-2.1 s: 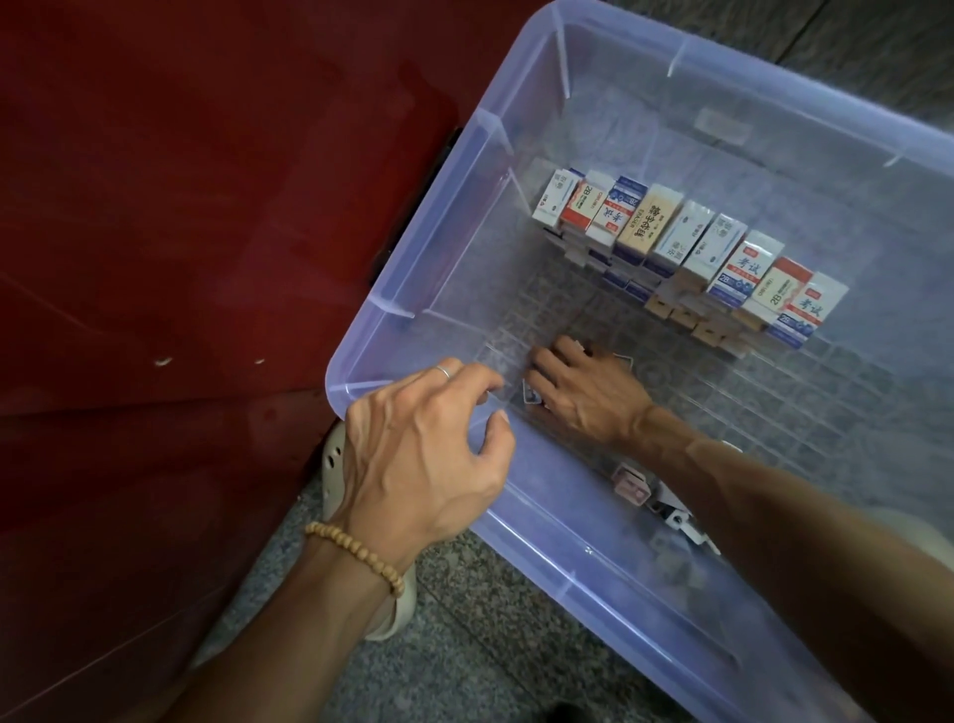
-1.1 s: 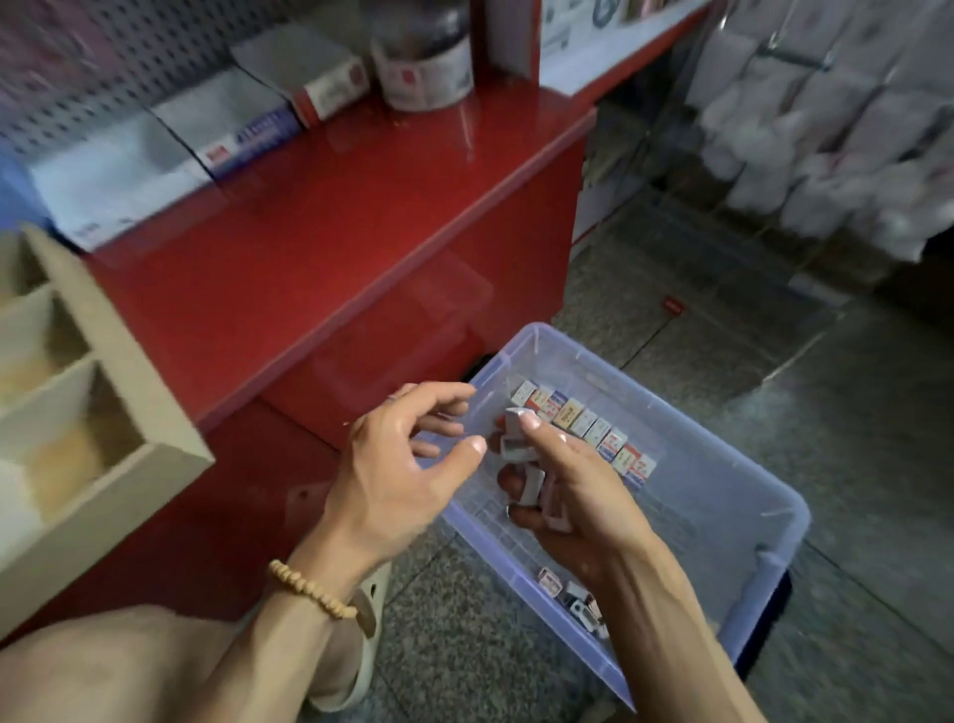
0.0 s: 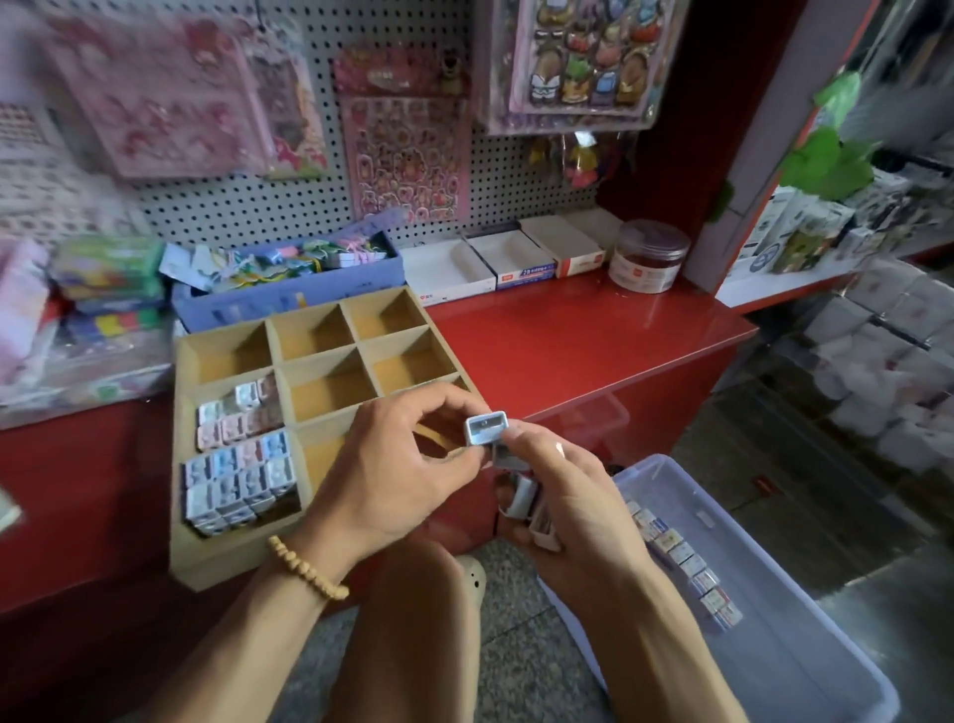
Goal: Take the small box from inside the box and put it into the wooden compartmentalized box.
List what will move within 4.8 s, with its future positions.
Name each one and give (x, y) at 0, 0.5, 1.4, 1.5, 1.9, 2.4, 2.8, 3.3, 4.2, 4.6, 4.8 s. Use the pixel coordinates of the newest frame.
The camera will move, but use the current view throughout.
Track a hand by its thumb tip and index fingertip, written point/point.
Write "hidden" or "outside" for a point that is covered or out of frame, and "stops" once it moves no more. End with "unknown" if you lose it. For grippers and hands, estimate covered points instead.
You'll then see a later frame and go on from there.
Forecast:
light blue box-shaped sharpener: (486, 428) (345, 396) (214, 401) (215, 404) (223, 402) hidden hidden hidden (221, 399) (221, 399) hidden
light blue box-shaped sharpener: (511, 456) (430, 436) (310, 406) (309, 405) (298, 402) (277, 401) (277, 395) (255, 391) (195, 409) (195, 400) hidden
pink box-shaped sharpener: hidden hidden hidden hidden hidden hidden hidden hidden (306, 394) (294, 386) (285, 382)
light blue box-shaped sharpener: (520, 496) (381, 451) (326, 440) (326, 439) (322, 436) (310, 440) (308, 440) (290, 439) (317, 434) (311, 430) (302, 431)
pink box-shaped sharpener: (544, 525) (405, 477) (344, 462) (342, 462) (337, 459) (322, 463) (323, 463) (308, 461) (332, 458) (327, 453) (318, 454)
left hand: (481, 445)/(494, 420) (356, 422)/(352, 375) (233, 413)/(235, 380) (232, 416)/(233, 381) (228, 406)/(231, 391) (287, 420)/(296, 391) (293, 416)/(292, 378) (271, 416)/(269, 375) (203, 423)/(200, 399) (223, 395)/(216, 385) (289, 390)/(291, 377)
right hand: (497, 433)/(473, 442) (358, 402)/(330, 401) (303, 395)/(299, 404) (302, 395)/(299, 406) (299, 394)/(289, 403) (282, 400)/(273, 398) (293, 396)/(275, 407) (267, 391)/(265, 403) (306, 379)/(294, 395) (301, 375)/(274, 385) (287, 380)/(265, 389)

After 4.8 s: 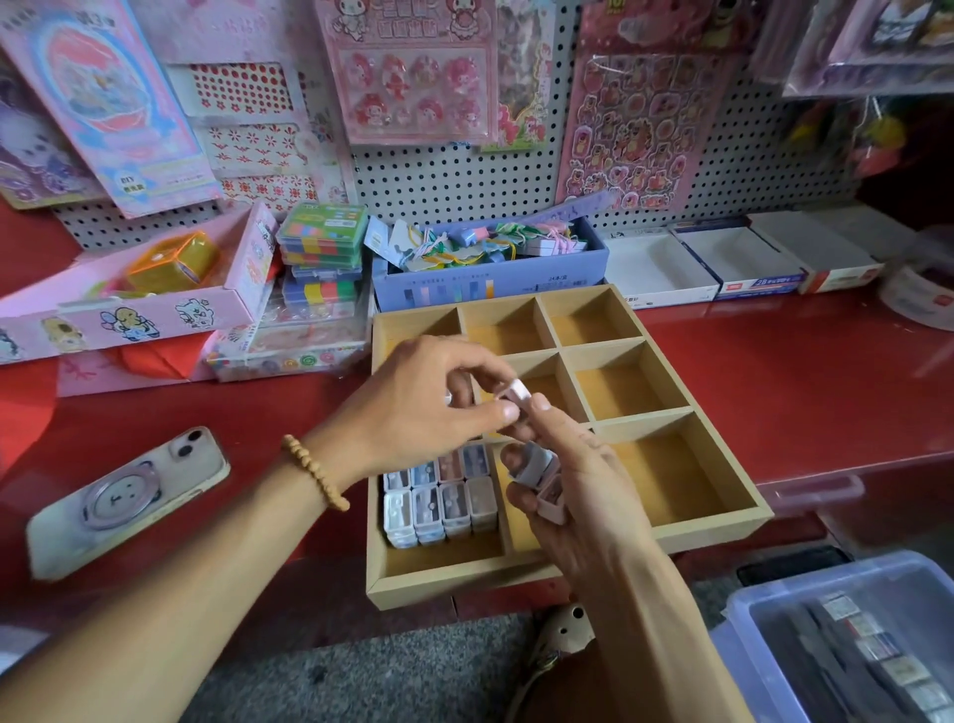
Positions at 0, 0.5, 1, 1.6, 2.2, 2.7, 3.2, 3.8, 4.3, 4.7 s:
pink box-shaped sharpener: (514, 397) (524, 418) (447, 400) (461, 400) hidden hidden hidden (465, 408) stops
light blue box-shaped sharpener: (534, 465) (536, 450) (578, 426) (555, 417) (535, 414) (522, 410) (447, 392) (441, 409) stops
pink box-shaped sharpener: hidden hidden hidden hidden hidden hidden (590, 426) (550, 414) (507, 419) (412, 403)
pink box-shaped sharpener: (552, 499) (555, 487) (582, 466) (574, 494) (570, 504) (578, 487) (585, 471) (567, 499) (554, 480) (543, 465)
left hand: (515, 406)/(518, 390) (524, 438)/(522, 412) (465, 416)/(469, 386) (479, 419)/(481, 380) (502, 423)/(511, 383) (524, 435)/(531, 403) (460, 415)/(461, 382) (460, 430)/(455, 387) (504, 444)/(524, 407) (419, 420)/(423, 393)
right hand: (522, 397)/(496, 403) (522, 393)/(512, 403) (592, 407)/(572, 378) (549, 409)/(543, 398) (535, 400)/(549, 409) (547, 380)/(535, 405) (587, 417)/(578, 372) (534, 403)/(536, 396) (496, 406)/(512, 412) (550, 447)/(532, 392)

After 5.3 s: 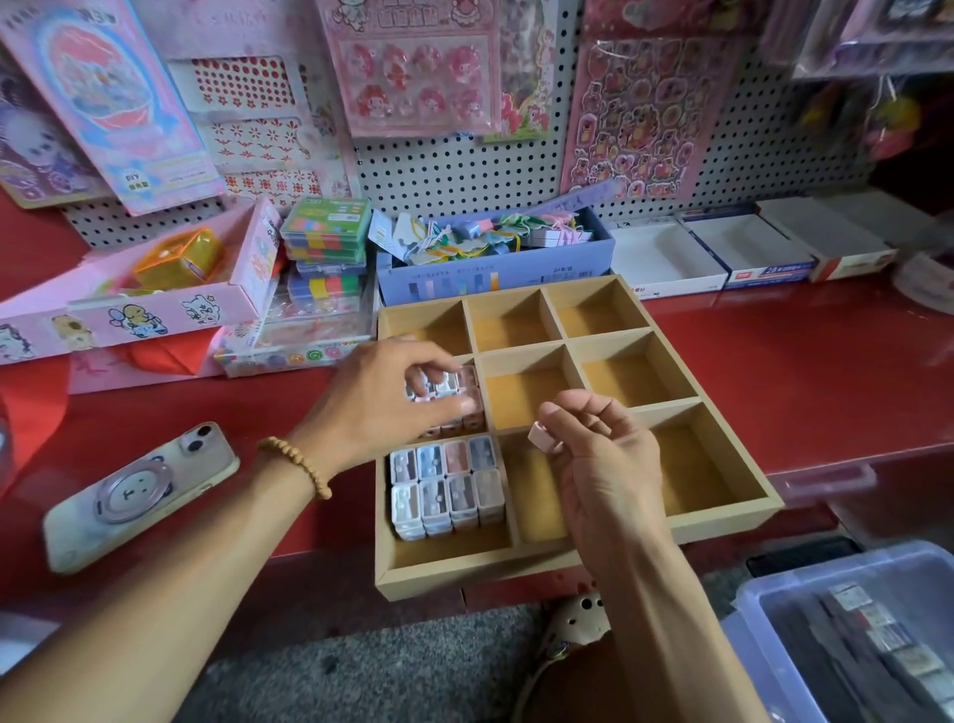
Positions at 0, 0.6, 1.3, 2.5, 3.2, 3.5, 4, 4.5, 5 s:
pink box-shaped sharpener: (544, 437) (528, 399) (421, 394) (403, 411) hidden hidden hidden hidden hidden
left hand: (472, 407)/(461, 376) (519, 417)/(523, 391) (437, 417)/(427, 391) (419, 418)/(415, 396) (679, 554)/(688, 499) outside outside (886, 703)/(858, 676) (874, 697)/(854, 670)
right hand: (533, 410)/(557, 399) (545, 400)/(541, 392) (515, 421)/(488, 407) (549, 417)/(535, 410) (787, 467)/(766, 462) outside outside outside (776, 701)/(787, 700)

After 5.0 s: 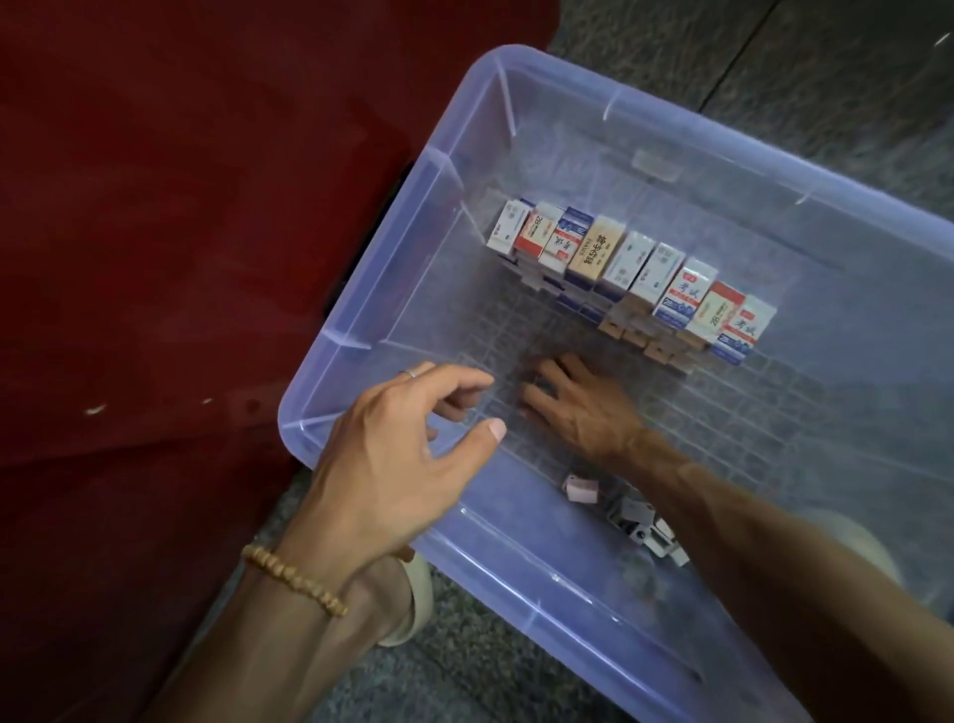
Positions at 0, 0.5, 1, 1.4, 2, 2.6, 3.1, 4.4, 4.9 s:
left hand: (501, 423)/(494, 377) (605, 474)/(601, 426) (659, 560)/(701, 521) (653, 545)/(715, 493) (628, 527)/(643, 506) (575, 453)/(629, 454) (682, 430)/(702, 408) unknown
right hand: (524, 401)/(534, 388) (701, 374)/(722, 417) (836, 454)/(840, 495) (833, 449)/(834, 483) (848, 433)/(847, 462) (793, 438)/(795, 468) (802, 402)/(794, 428) unknown

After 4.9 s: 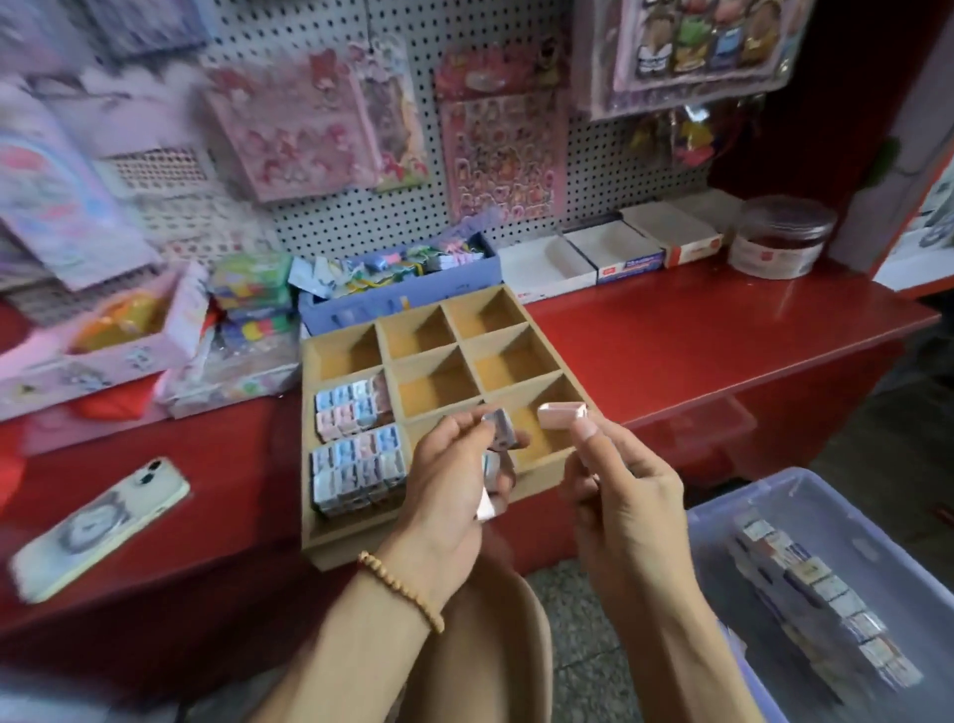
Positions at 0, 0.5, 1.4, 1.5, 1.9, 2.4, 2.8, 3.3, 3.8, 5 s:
white box-shaped sharpener: (498, 428) (371, 385) (362, 388) (364, 388) (373, 377) stops
pink box-shaped sharpener: (562, 414) (465, 384) (447, 384) (446, 384) (442, 385) (404, 405) (365, 391) (357, 383) hidden (357, 383)
grayish pink box-shaped sharpener: hidden hidden hidden hidden hidden (437, 417) (443, 413) (458, 404) (438, 399) (338, 388)
left hand: (499, 415)/(515, 405) (376, 377)/(368, 370) (379, 392)/(362, 376) (383, 403)/(366, 378) (385, 390)/(375, 360) (412, 385)/(411, 402) (376, 408)/(367, 383) (373, 395)/(364, 370) (448, 425)/(437, 381) (350, 403)/(343, 373)
right hand: (571, 423)/(542, 417) (470, 386)/(451, 390) (450, 382)/(435, 388) (449, 383)/(434, 388) (446, 386)/(432, 389) (398, 411)/(408, 389) (409, 408)/(431, 389) (450, 374)/(439, 395) (438, 368)/(422, 387) (450, 391)/(436, 401)

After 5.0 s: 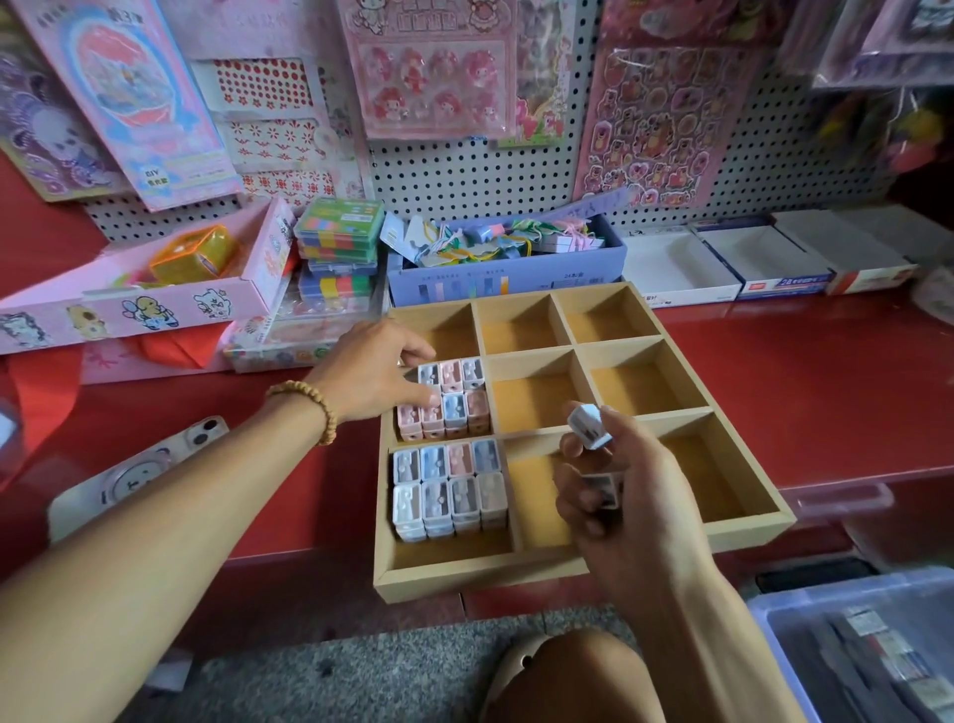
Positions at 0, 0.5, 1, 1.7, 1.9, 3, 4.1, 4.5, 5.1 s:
light blue box-shaped sharpener: (589, 426) (529, 419) (504, 422) (404, 380) (406, 379) hidden hidden hidden hidden
white box-shaped sharpener: (601, 490) hidden hidden (545, 435) (542, 426) (479, 393) (477, 397) hidden hidden
pink box-shaped sharpener: hidden hidden hidden hidden hidden hidden (448, 442) (523, 428) (529, 447)
white box-shaped sharpener: hidden hidden hidden hidden hidden hidden hidden (436, 419) (455, 429)
left hand: (442, 397)/(435, 359) (529, 444)/(532, 397) (512, 444)/(518, 406) (413, 398)/(412, 359) (417, 401)/(411, 355) (494, 408)/(491, 366) (434, 357)/(478, 381) (465, 434)/(460, 387) (474, 464)/(488, 390)
right hand: (586, 418)/(565, 426) (513, 434)/(514, 415) (538, 408)/(523, 431) (536, 436)/(536, 425) (537, 424)/(537, 419) (573, 417)/(554, 424) (446, 464)/(441, 457) (531, 441)/(523, 420) (526, 435)/(523, 429)

